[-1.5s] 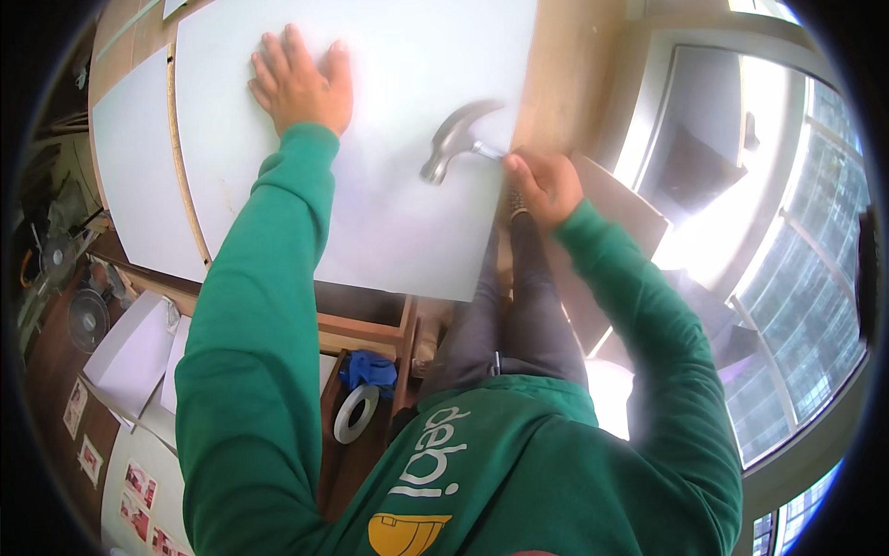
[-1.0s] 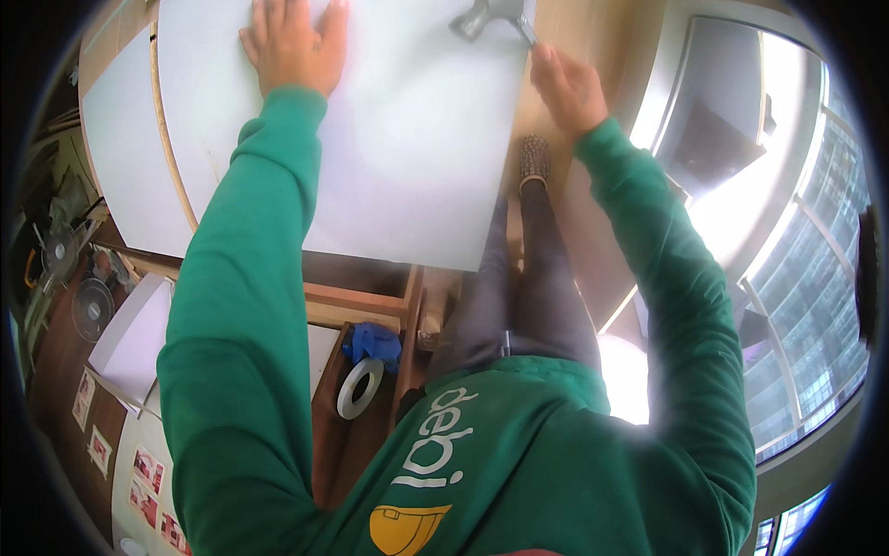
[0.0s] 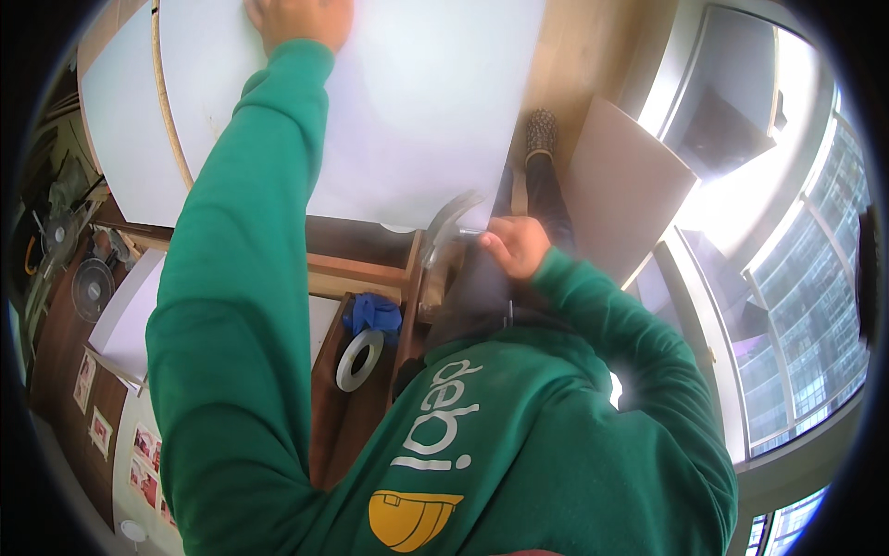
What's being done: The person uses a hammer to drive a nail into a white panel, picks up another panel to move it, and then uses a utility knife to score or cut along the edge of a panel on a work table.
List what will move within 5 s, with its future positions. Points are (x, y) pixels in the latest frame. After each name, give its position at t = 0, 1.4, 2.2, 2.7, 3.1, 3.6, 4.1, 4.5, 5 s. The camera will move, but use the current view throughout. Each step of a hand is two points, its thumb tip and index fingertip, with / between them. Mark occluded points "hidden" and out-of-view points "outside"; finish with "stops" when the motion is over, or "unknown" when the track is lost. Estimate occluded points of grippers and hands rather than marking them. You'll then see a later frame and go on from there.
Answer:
claw hammer: (476, 234) outside outside outside (591, 4) (559, 127) (671, 87) hidden hidden
right hand: (483, 236)/(486, 236) outside/(537, 25) outside outside (557, 9)/(554, 25) (535, 123)/(537, 139) (654, 103)/(654, 94) unknown

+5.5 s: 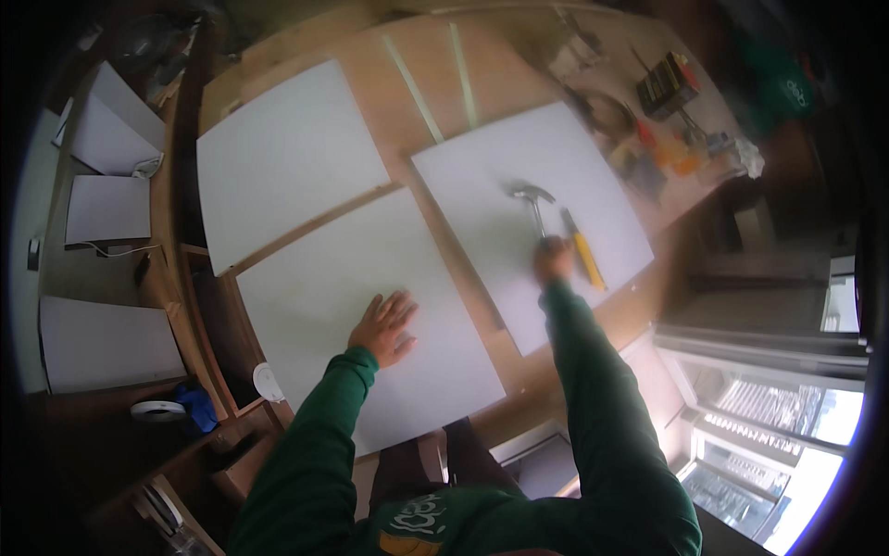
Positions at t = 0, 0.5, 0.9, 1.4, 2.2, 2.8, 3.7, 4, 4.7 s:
left hand: (412, 339)/(414, 307) (418, 338)/(418, 304) (514, 384)/(519, 384) (465, 381)/(473, 359) (535, 440)/(524, 441) (657, 389)/(638, 385) (584, 302)/(574, 304) (550, 374)/(544, 390) (605, 480)/(595, 478)
right hand: (542, 248)/(546, 241) (501, 380)/(502, 377) (501, 415)/(487, 426) (525, 400)/(473, 366) (605, 398)/(607, 396) (630, 335)/(629, 336) (646, 280)/(643, 282) (605, 183)/(606, 183) (543, 121)/(546, 115)

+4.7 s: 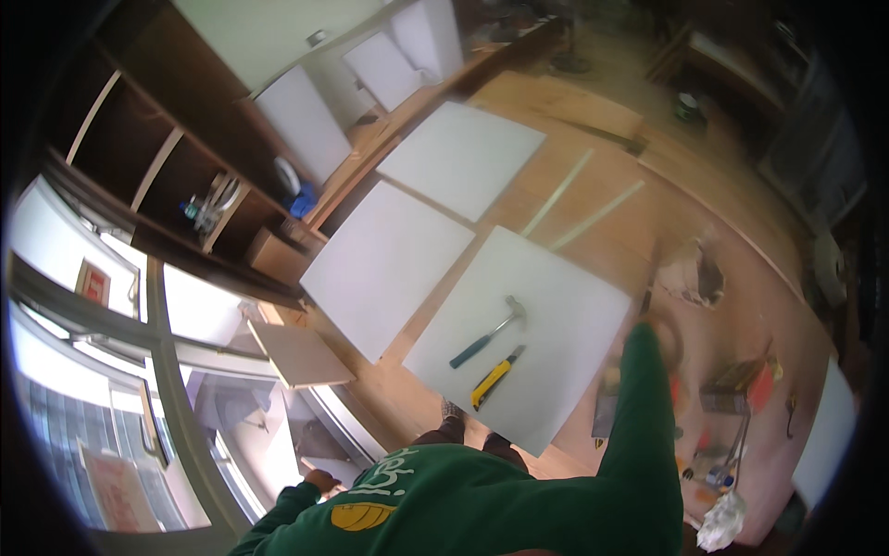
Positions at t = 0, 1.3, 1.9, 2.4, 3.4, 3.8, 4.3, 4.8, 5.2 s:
long metal file: hidden (531, 438) (472, 442) (468, 496) (459, 507) (451, 496) (410, 427) (404, 441) (422, 446)
left hand: (338, 488)/(340, 483) (335, 308)/(343, 313) (340, 307)/(351, 313) (371, 335)/(383, 340) (371, 331)/(380, 337) (336, 301)/(352, 306) (331, 292)/(339, 297) (322, 247)/(323, 245) (245, 220)/(255, 208)
right hand: (634, 316)/(643, 316) (506, 443)/(503, 446) (455, 454)/(450, 459) (449, 503)/(450, 510) (440, 518)/(442, 525) (430, 506)/(433, 514) (390, 439)/(398, 450) (389, 443)/(392, 458) (400, 463)/(402, 473)

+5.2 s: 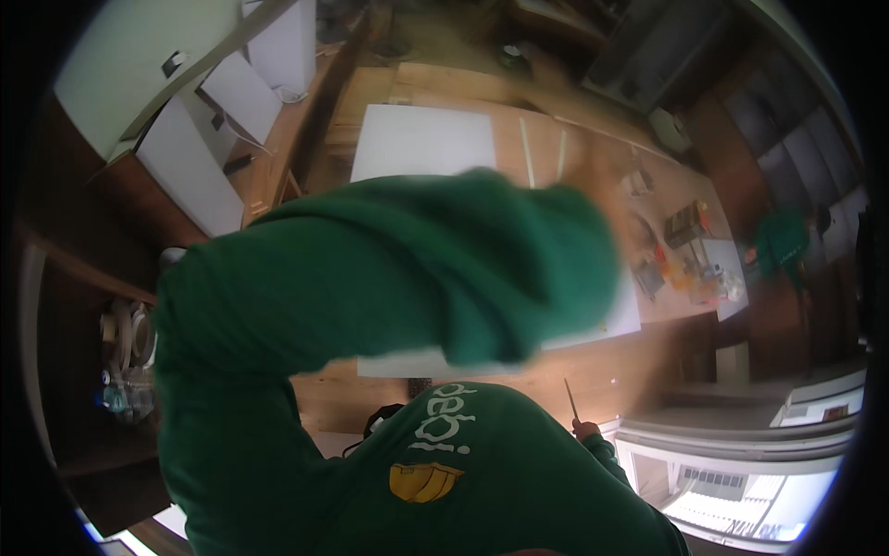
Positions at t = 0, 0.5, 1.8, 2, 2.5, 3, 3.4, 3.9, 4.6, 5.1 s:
long metal file: (574, 409) hidden (562, 426) (562, 432) (562, 442) (565, 447) (567, 435) (561, 444) (556, 439) (571, 435)
left hand: (582, 266)/(570, 244) (617, 310)/(604, 288) (449, 245)/(415, 251) (392, 305)/(378, 312) (382, 312)/(368, 325) (394, 316)/(381, 321) (382, 323)/(369, 324) (404, 320)/(401, 319) (504, 398)/(524, 393) (544, 445)/(576, 434)
right hand: (576, 433)/(579, 440) (569, 439)/(570, 448) (557, 435)/(560, 447) (556, 443)/(561, 451) (552, 452)/(557, 455) (559, 460)/(561, 463) (560, 447)/(563, 453) (552, 459)/(558, 458) (550, 456)/(551, 456) (564, 447)/(565, 448)

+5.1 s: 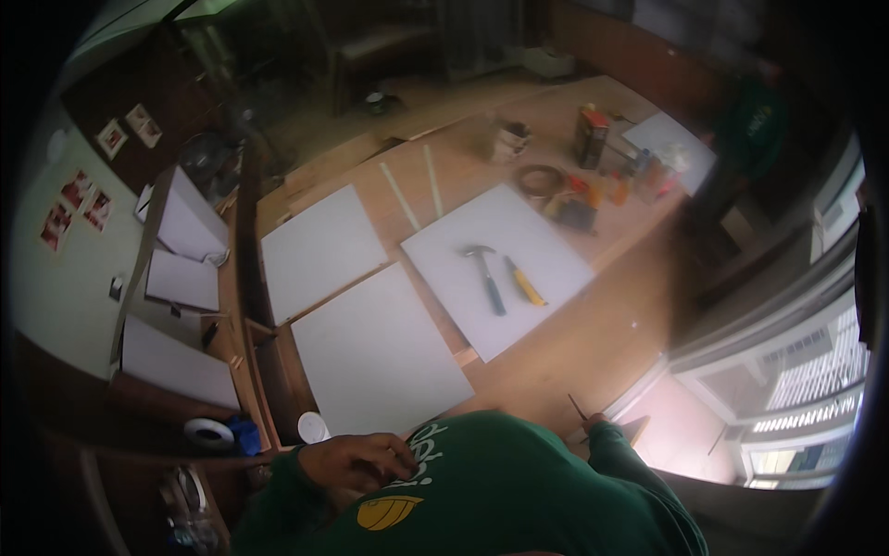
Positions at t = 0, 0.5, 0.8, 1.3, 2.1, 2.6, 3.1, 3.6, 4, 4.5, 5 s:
long metal file: (579, 411) (566, 406) (567, 413) (542, 414) (505, 510) (505, 503) (487, 459) (475, 451) stops
left hand: (387, 484)/(415, 465) (400, 476)/(409, 454) (296, 423)/(300, 420) (156, 245)/(154, 250) (364, 385)/(354, 355) (363, 373)/(354, 350) (385, 360)/(376, 337) (384, 359)/(376, 337) unknown
right hand: (578, 427)/(584, 426) (568, 421)/(576, 420) (567, 422)/(571, 424) (538, 424)/(545, 425) (490, 523)/(500, 525) (492, 520)/(502, 517) (481, 475)/(487, 468) (471, 463)/(477, 457) stops

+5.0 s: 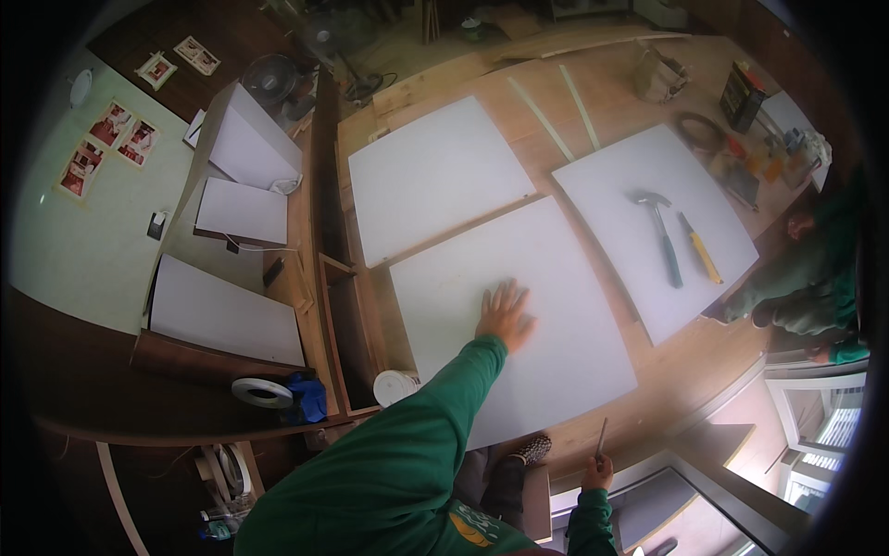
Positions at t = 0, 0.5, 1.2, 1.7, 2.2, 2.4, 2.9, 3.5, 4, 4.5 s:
long metal file: (600, 445) (600, 446) (599, 447) (598, 454) (598, 465) (598, 475) (595, 496) hidden hidden (556, 510)
left hand: (532, 321)/(526, 290) (532, 319)/(525, 290) (531, 320)/(524, 290) (537, 319)/(528, 288) (544, 315)/(535, 284) (531, 323)/(520, 293) (539, 314)/(526, 282) (335, 375)/(324, 368) (275, 375)/(276, 390) (260, 374)/(267, 384)
right hand: (589, 459)/(596, 456) (589, 460)/(596, 457) (589, 459)/(594, 457) (588, 464)/(593, 462) (588, 477)/(592, 474) (592, 488)/(594, 485) (589, 513)/(591, 512) (562, 500)/(571, 498) (552, 518)/(567, 516) (544, 533)/(560, 534)

